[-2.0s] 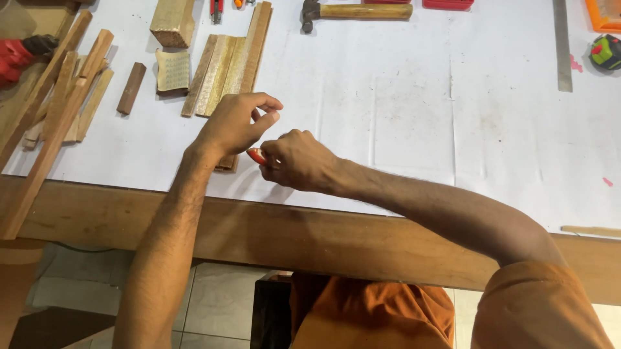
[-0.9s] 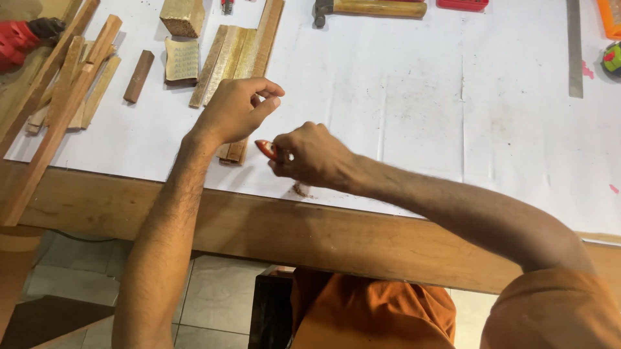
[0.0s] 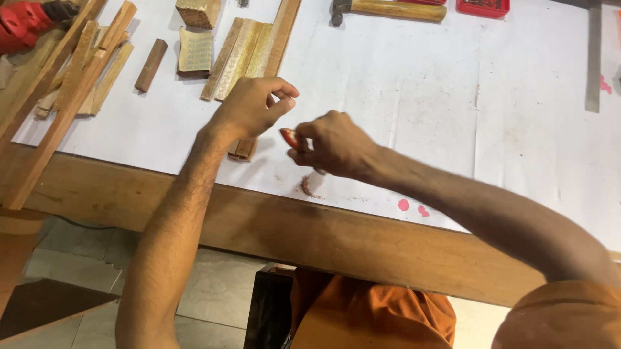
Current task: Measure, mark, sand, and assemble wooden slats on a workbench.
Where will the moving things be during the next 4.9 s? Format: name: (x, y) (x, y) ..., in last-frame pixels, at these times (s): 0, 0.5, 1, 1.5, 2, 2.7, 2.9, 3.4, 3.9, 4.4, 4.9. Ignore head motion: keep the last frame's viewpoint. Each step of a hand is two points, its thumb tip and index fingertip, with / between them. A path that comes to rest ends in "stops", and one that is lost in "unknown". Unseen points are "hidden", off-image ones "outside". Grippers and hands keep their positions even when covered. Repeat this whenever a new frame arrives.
paintbrush with red-tipped handle: (301, 149) (314, 172) (288, 155) (308, 151) (237, 159) (204, 171) (233, 175) (169, 174) (210, 136) (281, 18) outside
left hand: (293, 102)/(294, 95) (284, 127)/(284, 118) (243, 133)/(245, 122) (271, 122)/(274, 112) (209, 138)/(211, 128) (183, 173)/(188, 157) (212, 184)/(218, 169) (169, 192)/(169, 180) (218, 157)/(219, 144) (268, 53)/(263, 38) (273, 20)/(264, 7)
right hand: (291, 150)/(302, 154) (304, 175)/(316, 171) (280, 158)/(288, 154) (301, 152)/(309, 153) (241, 160)/(245, 163) (196, 173)/(204, 164) (225, 180)/(231, 170) (159, 180)/(174, 170) (198, 143)/(214, 139) (280, 35)/(274, 25) outside

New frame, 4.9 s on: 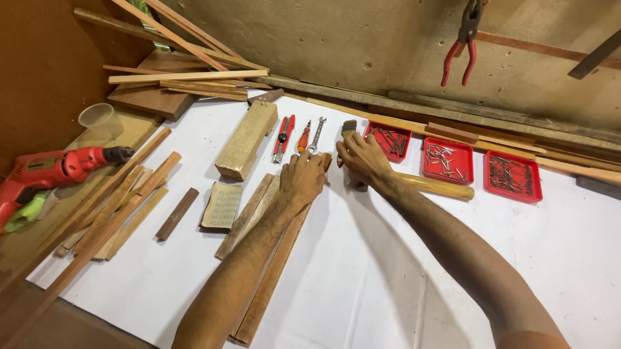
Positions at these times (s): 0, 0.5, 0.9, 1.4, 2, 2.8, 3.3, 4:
claw hammer with wooden handle: (412, 181) (412, 181) (415, 177) (411, 182) (365, 215) (309, 213) stops
left hand: (324, 177)/(319, 165) (326, 179)/(323, 160) (320, 186)/(311, 169) (278, 199)/(269, 185) (270, 206)/(260, 192) (262, 197)/(254, 187) (249, 207)/(240, 192) (255, 211)/(247, 201)
right hand: (350, 157)/(342, 142) (342, 163)/(343, 151) (381, 170)/(371, 173) (372, 173)/(382, 168) (342, 199)/(346, 191) (291, 197)/(287, 187) (262, 196)/(251, 187) (264, 195)/(261, 186)

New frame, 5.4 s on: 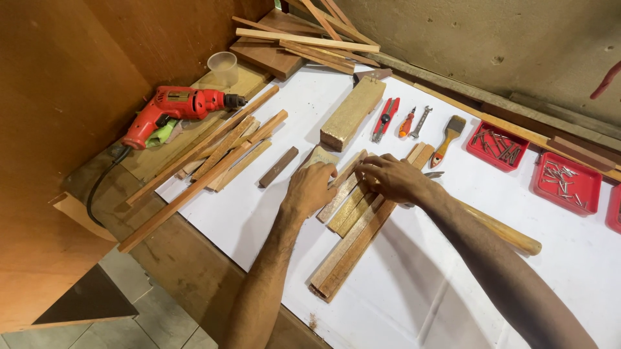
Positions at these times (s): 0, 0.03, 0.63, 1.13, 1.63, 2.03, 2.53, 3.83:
short reddish wooden slat: (352, 201) (352, 201) (352, 201) (352, 201) (371, 191) (366, 187) (363, 186) (508, 293)
long pale wooden slat: (368, 213) (368, 213) (366, 212) (367, 213) (367, 213) (367, 212) (361, 208) (381, 226)
left hand: (334, 190)/(332, 175) (334, 190)/(333, 174) (351, 202)/(343, 190) (355, 201)/(351, 191) (359, 205)/(351, 189) (352, 197)/(347, 197) (351, 198)/(348, 197) (421, 242)/(426, 225)
right hand: (369, 186)/(355, 169) (370, 186)/(355, 169) (392, 204)/(377, 193) (389, 200)/(384, 187) (391, 202)/(382, 187) (391, 187)/(386, 184) (378, 189)/(373, 182) (479, 255)/(481, 240)

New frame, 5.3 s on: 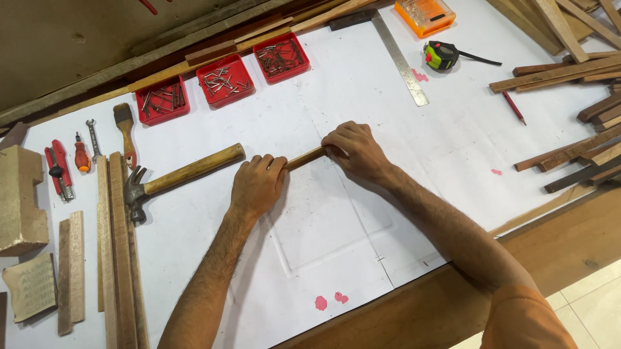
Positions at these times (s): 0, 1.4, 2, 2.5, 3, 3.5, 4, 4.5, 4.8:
short reddish wooden slat: (306, 158) (301, 161) (298, 161) (267, 167) (285, 159) stops
short pale wooden slat: (77, 267) (77, 267) (77, 267) (77, 267) (77, 267) (77, 267) (69, 243) (65, 244) (77, 238)
short brown wooden slat: (64, 276) (64, 276) (64, 276) (64, 276) (64, 276) (64, 251) (61, 258) (62, 252) (73, 248)
left hand: (285, 170)/(282, 164) (274, 173)/(268, 166) (273, 177)/(267, 174) (245, 196)/(235, 187) (111, 238)/(91, 232) (89, 243)/(51, 240) (92, 244)/(57, 243) (78, 244)/(54, 243) (89, 246)/(64, 243)
right hand: (326, 153)/(324, 146) (325, 157)/(323, 149) (328, 159)/(324, 153) (298, 167)/(295, 163) (185, 211)/(173, 207) (95, 236)/(78, 231) (90, 231)/(61, 229) (87, 231)/(63, 226) (95, 231)/(75, 223)

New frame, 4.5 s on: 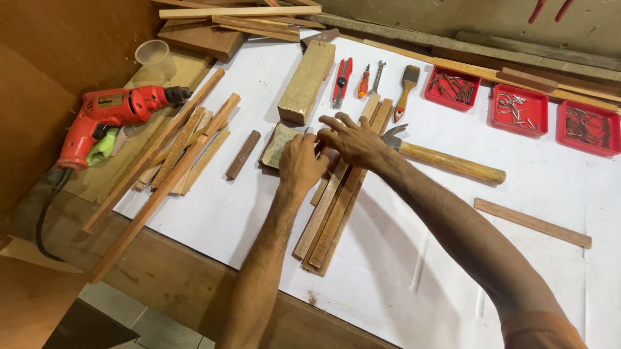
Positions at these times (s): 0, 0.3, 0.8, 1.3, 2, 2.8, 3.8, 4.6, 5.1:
short reddish wooden slat: (533, 223) (533, 223) (533, 223) (533, 223) (533, 223) (533, 223) (530, 226) (547, 227) (547, 227)
short pale wooden slat: (318, 147) (325, 149) (354, 161) (480, 238) (548, 263) (542, 259) (553, 258) stops
short brown wooden slat: (310, 150) (316, 153) (333, 163) (435, 234) (461, 255) (459, 244) stops
long pale wooden slat: (337, 175) (337, 175) (337, 175) (337, 175) (337, 175) (337, 175) (337, 175) (354, 174) (351, 175)
left hand: (326, 155)/(314, 141) (329, 162)/(317, 146) (356, 165)/(359, 146) (454, 242)/(454, 227) (487, 268)/(485, 240) (480, 237)/(474, 230) (475, 210)/(469, 199) (366, 171)/(359, 158) (359, 172)/(347, 166)
right hand: (331, 149)/(321, 133) (333, 153)/(324, 136) (377, 157)/(369, 147) (485, 246)/(481, 233) (567, 274)/(567, 255) (557, 273)/(555, 260) (588, 255)/(586, 246) (463, 205)/(459, 192) (399, 169)/(392, 159)

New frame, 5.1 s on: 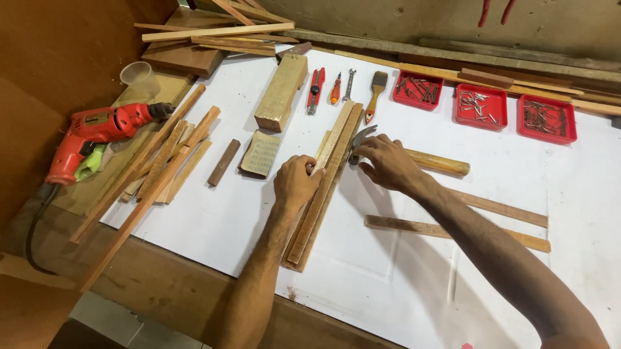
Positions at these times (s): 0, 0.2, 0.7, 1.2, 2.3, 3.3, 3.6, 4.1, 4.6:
claw hammer with wooden handle: (415, 158) (415, 158) (411, 154) (455, 172) outside stops
short reddish wooden slat: (496, 207) (496, 207) (496, 207) (496, 207) (496, 207) (505, 205) (497, 209) (496, 214) (503, 218)
long pale wooden slat: (317, 174) (315, 170) (320, 151) (358, 179) (459, 194) (443, 183) (458, 179) (456, 182) (456, 185)
left hand: (324, 171)/(314, 166) (321, 170)/(312, 164) (318, 154)/(316, 152) (357, 173)/(362, 169) (474, 205)/(466, 186) (452, 190)/(450, 178) (466, 187)/(463, 177) (469, 181)/(464, 178) (470, 184)/(464, 181)
right hand: (361, 166)/(355, 157) (345, 162)/(340, 152) (370, 168)/(375, 137) (417, 168)/(423, 159) (583, 230)/(594, 225) (510, 218)/(515, 211) (499, 220)/(505, 212) (498, 221)/(505, 210) (492, 256)/(498, 244)

